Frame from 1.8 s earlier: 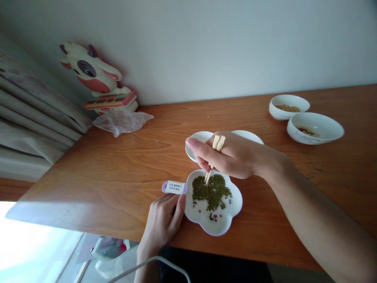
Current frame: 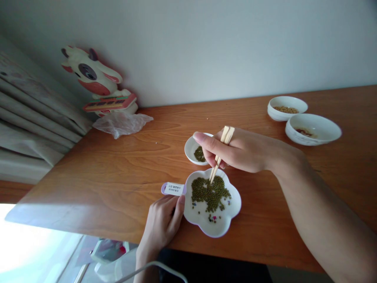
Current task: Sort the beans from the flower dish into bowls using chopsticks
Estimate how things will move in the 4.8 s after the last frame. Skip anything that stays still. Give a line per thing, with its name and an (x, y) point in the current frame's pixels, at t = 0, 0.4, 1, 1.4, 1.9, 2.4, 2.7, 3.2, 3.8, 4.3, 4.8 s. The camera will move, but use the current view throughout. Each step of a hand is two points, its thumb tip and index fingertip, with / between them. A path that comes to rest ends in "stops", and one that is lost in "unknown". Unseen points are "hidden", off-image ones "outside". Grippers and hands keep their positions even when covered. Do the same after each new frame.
pair of wooden chopsticks: (220, 155) (221, 154) (224, 152) (219, 158) (211, 171) (213, 171) (209, 177) (213, 170) (212, 160) (211, 161) (208, 162)
right hand: (200, 139)/(220, 168) (200, 140)/(220, 168) (200, 140)/(223, 165) (195, 146)/(216, 174) (182, 163)/(209, 192) (184, 164)/(212, 191) (182, 168)/(215, 195) (182, 159)/(216, 186) (190, 143)/(212, 171) (185, 148)/(216, 173) (182, 151)/(212, 177)

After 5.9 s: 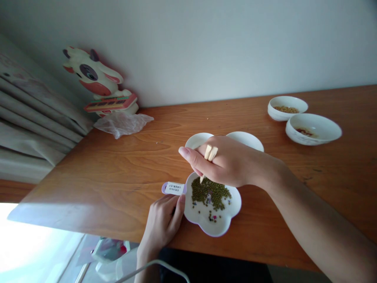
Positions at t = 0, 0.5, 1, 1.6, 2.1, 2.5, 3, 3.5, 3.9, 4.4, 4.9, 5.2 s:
pair of wooden chopsticks: (207, 164) (206, 163) (216, 157) (213, 162) stops
right hand: (182, 152)/(215, 174) (183, 151)/(207, 178) (190, 147)/(212, 171) (189, 154)/(218, 175) (188, 152)/(213, 176) (189, 153)/(214, 175) (186, 152)/(211, 176) (184, 152)/(210, 179) (183, 155)/(211, 180) (184, 154)/(208, 179) (188, 150)/(209, 175) (188, 150)/(210, 175)

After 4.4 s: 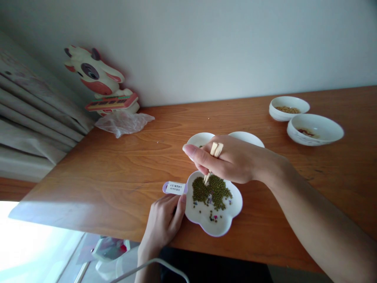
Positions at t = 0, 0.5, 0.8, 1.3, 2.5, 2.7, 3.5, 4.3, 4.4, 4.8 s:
pair of wooden chopsticks: (211, 164) (213, 161) (213, 162) (213, 161) (212, 162) (213, 161) (216, 158) (253, 118) (246, 128) (229, 149)
right hand: (186, 153)/(210, 178) (190, 150)/(211, 174) (191, 149)/(212, 174) (187, 151)/(210, 176) (189, 149)/(210, 176) (189, 150)/(209, 176) (193, 141)/(213, 172) (237, 80)/(231, 137) (227, 92)/(229, 146) (209, 127)/(225, 166)

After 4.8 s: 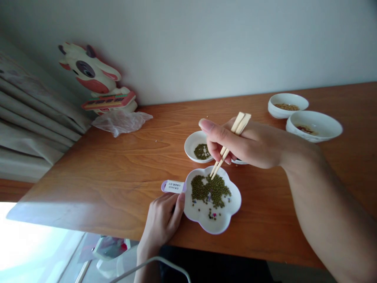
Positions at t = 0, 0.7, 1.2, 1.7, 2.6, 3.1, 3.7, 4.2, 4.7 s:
pair of wooden chopsticks: (228, 145) (223, 155) (219, 155) (223, 152) (222, 157) (222, 157) (219, 157) (227, 145) (248, 116)
right hand: (207, 123)/(224, 163) (199, 142)/(221, 169) (195, 145)/(220, 171) (200, 140)/(221, 167) (199, 147)/(221, 170) (199, 147)/(222, 170) (195, 147)/(220, 170) (202, 125)/(219, 162) (223, 80)/(226, 138)

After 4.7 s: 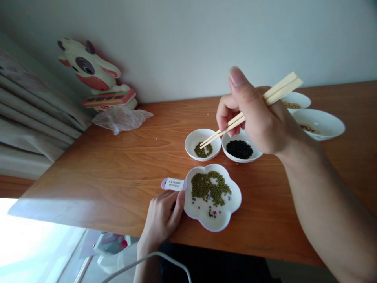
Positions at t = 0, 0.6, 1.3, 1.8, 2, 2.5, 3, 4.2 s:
pair of wooden chopsticks: (249, 112) (221, 154) (220, 153) (219, 151) (236, 128) (252, 105) (220, 151) (213, 152)
right hand: (224, 75)/(227, 135) (198, 141)/(219, 169) (200, 137)/(222, 165) (195, 131)/(218, 166) (211, 92)/(218, 151) (220, 79)/(218, 127) (196, 132)/(217, 170) (189, 136)/(210, 164)

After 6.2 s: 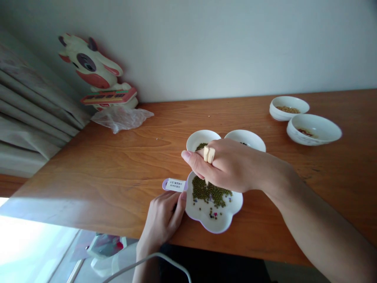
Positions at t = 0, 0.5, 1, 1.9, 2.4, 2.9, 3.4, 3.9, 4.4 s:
pair of wooden chopsticks: (208, 165) (207, 165) (205, 170) (233, 179) (240, 175) (246, 171) (245, 175) (242, 174) (237, 183)
right hand: (186, 158)/(209, 182) (183, 154)/(211, 178) (181, 158)/(207, 180) (219, 164)/(227, 185) (241, 158)/(245, 181) (247, 172)/(247, 178) (260, 171)/(251, 172) (258, 166)/(243, 167) (252, 163)/(249, 170)

